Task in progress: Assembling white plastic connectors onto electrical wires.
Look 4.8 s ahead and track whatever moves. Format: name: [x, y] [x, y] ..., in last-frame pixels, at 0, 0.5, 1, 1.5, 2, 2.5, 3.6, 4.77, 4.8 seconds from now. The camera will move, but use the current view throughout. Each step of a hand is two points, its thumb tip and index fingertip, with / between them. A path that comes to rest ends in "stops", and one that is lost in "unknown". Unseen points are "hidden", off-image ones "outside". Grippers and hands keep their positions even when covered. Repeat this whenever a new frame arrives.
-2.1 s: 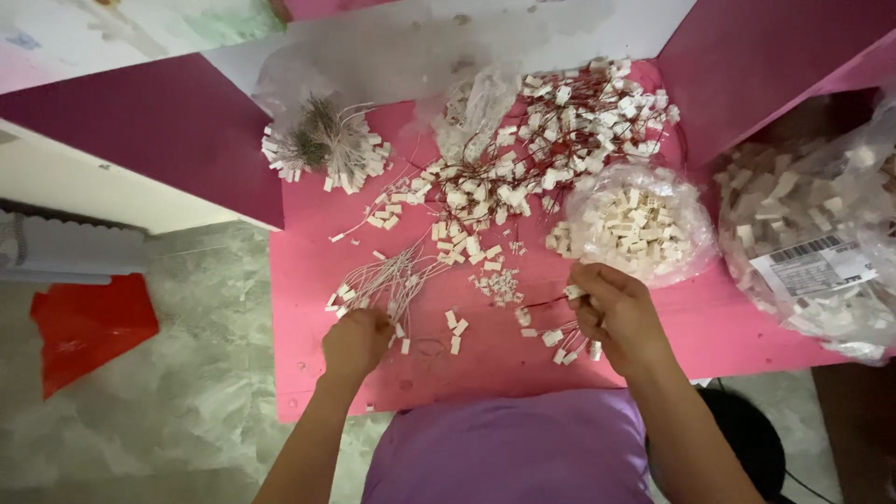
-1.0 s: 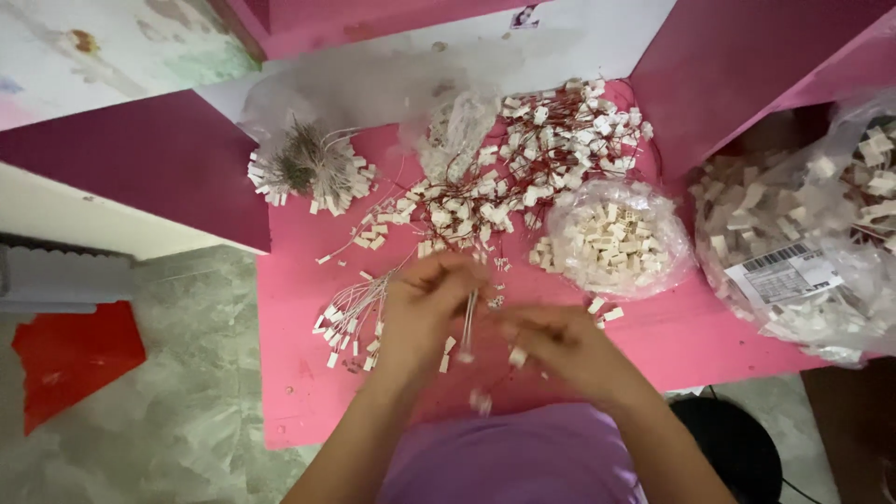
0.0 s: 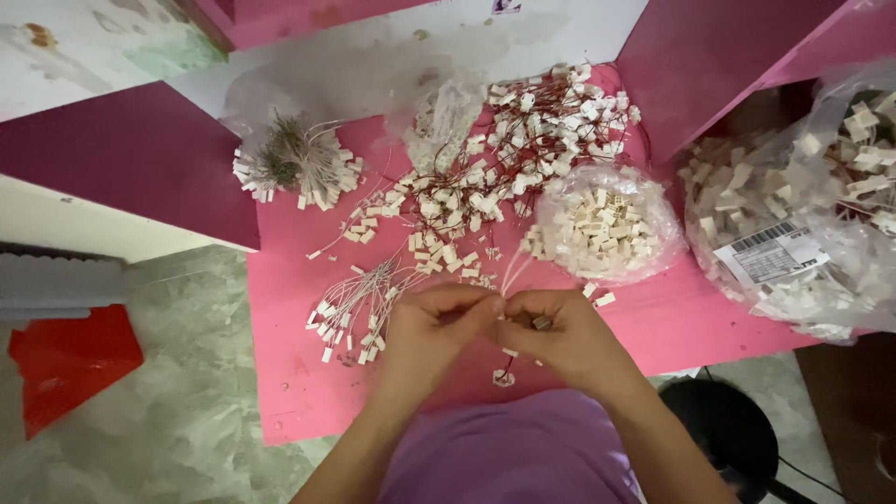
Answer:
red wire with white connectors: [508, 363] [493, 375] [526, 320] [531, 329] [539, 326] [556, 348] [530, 318] [540, 305] [539, 307]
white wire pair with plug: [507, 281] [478, 280] [476, 327] [487, 336] [487, 346] [556, 329] [508, 327] [521, 312] [519, 314]
left hand: [492, 306]/[496, 298] [471, 268]/[482, 267] [506, 284]/[513, 284] [516, 304]/[531, 315] [516, 311]/[532, 315] [536, 351]/[536, 335] [517, 334]/[506, 336] [472, 314]/[474, 308] [472, 317]/[475, 309]
right hand: [499, 334]/[494, 333] [487, 343]/[498, 350] [544, 280]/[530, 266] [545, 286]/[539, 289] [548, 283]/[538, 281] [592, 315]/[579, 307] [565, 283]/[549, 290] [572, 271]/[565, 292] [570, 273]/[563, 294]

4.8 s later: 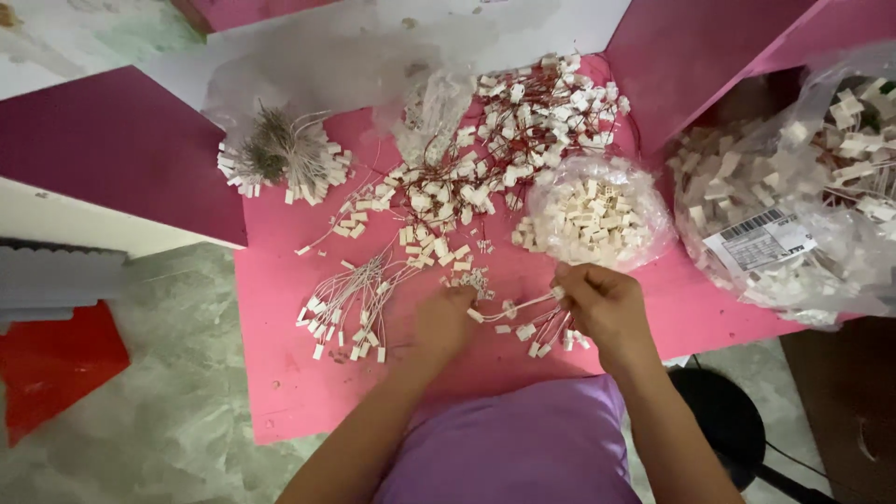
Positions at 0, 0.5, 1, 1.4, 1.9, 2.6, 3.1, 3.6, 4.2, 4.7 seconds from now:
red wire with white connectors: [533, 301] [529, 315] [513, 310] [518, 297] [524, 292] [569, 309] hidden hidden hidden hidden
white wire pair with plug: [514, 308] [512, 319] [500, 314] [506, 298] [515, 295] [551, 293] hidden hidden hidden hidden
red wire with white plug: hidden hidden hidden hidden hidden hidden [503, 243] [505, 249] [501, 312] [514, 339]
left hand: [467, 311]/[470, 304] [474, 299]/[460, 297] [504, 284]/[509, 279] [505, 289]/[507, 273] [523, 302]/[521, 285] [492, 201]/[486, 182] [511, 258]/[508, 242] [511, 259]/[519, 267] [508, 271]/[528, 275] [537, 297]/[552, 313]
right hand: [564, 266]/[557, 287] [549, 280]/[547, 300] [524, 287]/[513, 294] [530, 278]/[524, 287] [536, 276]/[543, 289] [605, 290]/[607, 293] [535, 255]/[523, 261] [535, 275]/[510, 287] [550, 282]/[528, 287] [561, 267]/[549, 273]

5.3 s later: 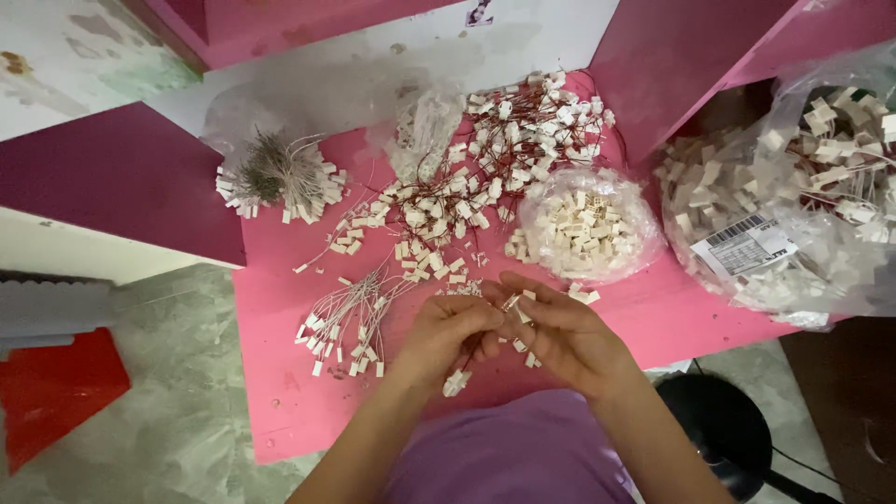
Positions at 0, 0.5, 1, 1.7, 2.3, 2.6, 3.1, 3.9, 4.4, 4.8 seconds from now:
red wire with white plug: [472, 350] [469, 347] [458, 354] [460, 354] [459, 353] [460, 353] [508, 334] [475, 349] [481, 353] [482, 350]
white connector housing: [526, 315] [525, 319] [524, 322] [521, 317] [512, 321] [506, 322] [546, 313] [497, 330] [501, 317] [503, 317]
left hand: [495, 314]/[505, 327] [486, 308]/[496, 326] [484, 329]/[488, 346] [486, 333]/[482, 353] [489, 324]/[490, 343] [489, 328]/[493, 345] [455, 295]/[454, 303] [456, 307]/[446, 296] [485, 316]/[486, 295] [481, 302]/[482, 284]
right hand: [532, 300]/[506, 281] [522, 303]/[505, 290] [535, 301]/[519, 309] [531, 291]/[521, 306] [521, 296]/[513, 315] [513, 301]/[502, 317] [554, 292]/[542, 308] [495, 311]/[499, 332] [504, 295]/[498, 310] [502, 299]/[494, 312]

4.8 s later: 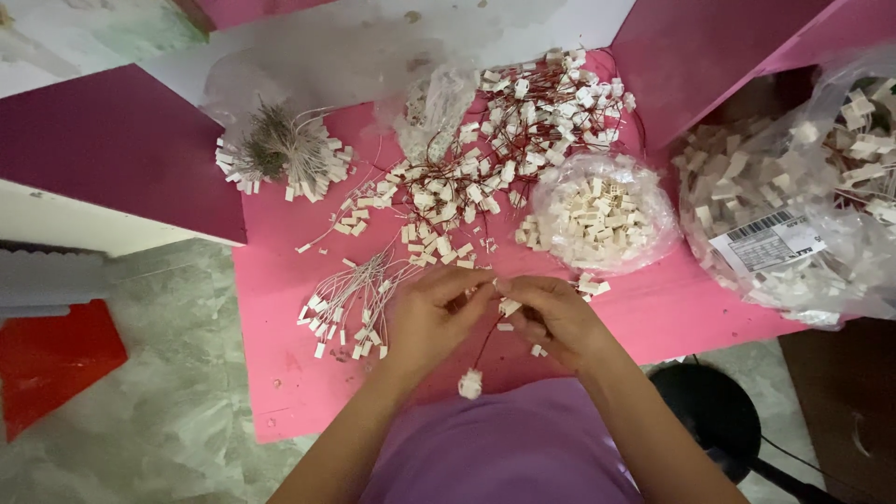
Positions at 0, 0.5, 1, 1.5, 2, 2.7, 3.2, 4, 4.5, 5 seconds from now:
red wire with white plug: [487, 340] [491, 304] [493, 299] [492, 301] [496, 299] [493, 313] [473, 329] [476, 357] [475, 364] [453, 381]
white connector housing: [510, 307] [508, 295] [513, 292] [512, 293] [509, 294] [506, 308] [488, 324] [493, 324] [487, 331] [456, 349]
white wire pair with plug: hidden hidden hidden hidden hidden hidden hidden [371, 320] [374, 315] [428, 296]
left hand: [490, 292]/[491, 273] [485, 297]/[491, 276] [494, 303]/[496, 282] [495, 307]/[498, 284] [496, 312]/[497, 289] [493, 318]/[500, 290] [454, 322]/[461, 301] [362, 348]/[358, 337] [377, 342]/[378, 344] [428, 316]/[433, 321]
right hand: [510, 289]/[501, 301] [516, 277]/[507, 289] [526, 273]/[524, 288] [526, 273]/[525, 290] [519, 279]/[523, 292] [520, 291]/[524, 310] [498, 300]/[507, 320] [488, 299]/[495, 321] [474, 307]/[470, 315] [444, 330]/[443, 339]

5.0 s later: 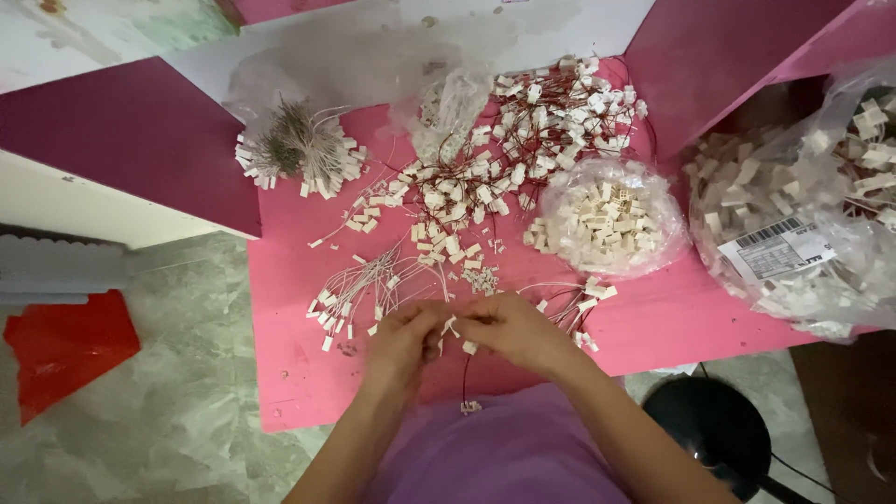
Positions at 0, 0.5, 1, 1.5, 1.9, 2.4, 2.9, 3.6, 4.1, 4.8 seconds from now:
red wire with white plug: [465, 378] [496, 346] [516, 327] [511, 313] [509, 313] [512, 302] [502, 312] [526, 328] [500, 327] [513, 298]
white connector housing: [469, 347] [509, 315] [534, 296] [543, 285] [538, 289] [526, 293] [523, 295] [547, 308] [526, 308] [542, 289]
white wire pair with plug: [442, 294] [458, 305] [508, 284] [518, 300] [516, 302] [512, 297] [457, 349] [503, 324] [488, 329] [520, 295]
left hand: [442, 313]/[446, 318] [467, 249]/[474, 249] [503, 287]/[511, 298] [503, 309]/[508, 320] [501, 311]/[497, 324] [507, 305]/[503, 313] [506, 299]/[503, 309] [454, 293]/[450, 289] [516, 283]/[521, 275] [536, 303]/[539, 277]
right hand: [457, 327]/[456, 336] [499, 299]/[484, 286] [533, 268]/[526, 275] [554, 255]/[534, 277] [550, 260]/[533, 277] [533, 273]/[523, 275] [531, 276]/[521, 280] [552, 285]/[550, 312] [530, 286]/[517, 292] [557, 270]/[552, 287]

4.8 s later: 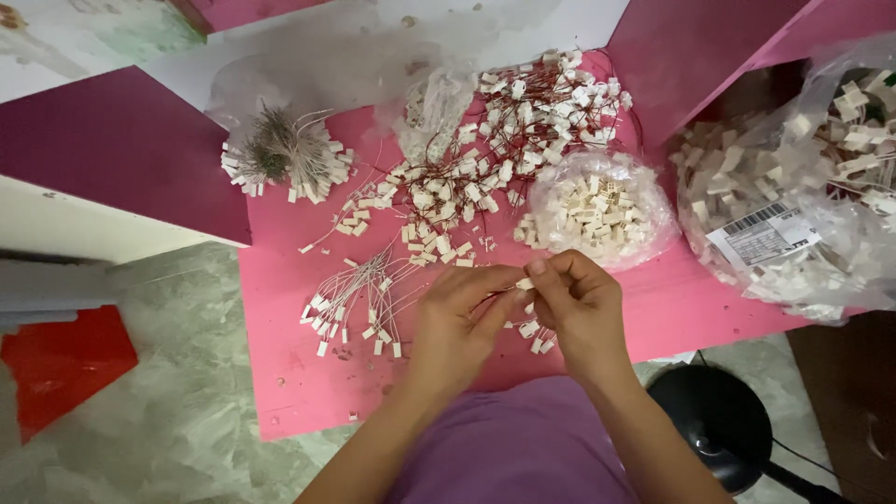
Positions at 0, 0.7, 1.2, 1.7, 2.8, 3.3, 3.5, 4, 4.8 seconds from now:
red wire with white plug: [497, 294] [491, 298] [490, 301] [495, 302] [542, 306] hidden hidden hidden hidden
white wire pair with plug: [501, 291] [494, 294] [495, 294] [499, 298] [529, 280] hidden hidden hidden hidden
red wire with white plug: hidden hidden hidden hidden hidden [447, 225] [441, 224] [454, 265] [490, 314]
left hand: [518, 298]/[519, 272] [510, 297]/[515, 273] [504, 297]/[511, 279] [508, 303]/[511, 282] [445, 238]/[440, 243] [458, 226]/[448, 229] [454, 226]/[448, 235] [451, 262]/[454, 263] [504, 282]/[517, 290]
right hand: [539, 264]/[535, 281] [536, 266]/[534, 285] [531, 266]/[528, 284] [530, 268]/[528, 286] [558, 273]/[558, 268] [511, 280]/[508, 280] [503, 285]/[499, 285] [467, 275]/[463, 280] [526, 262]/[517, 266]

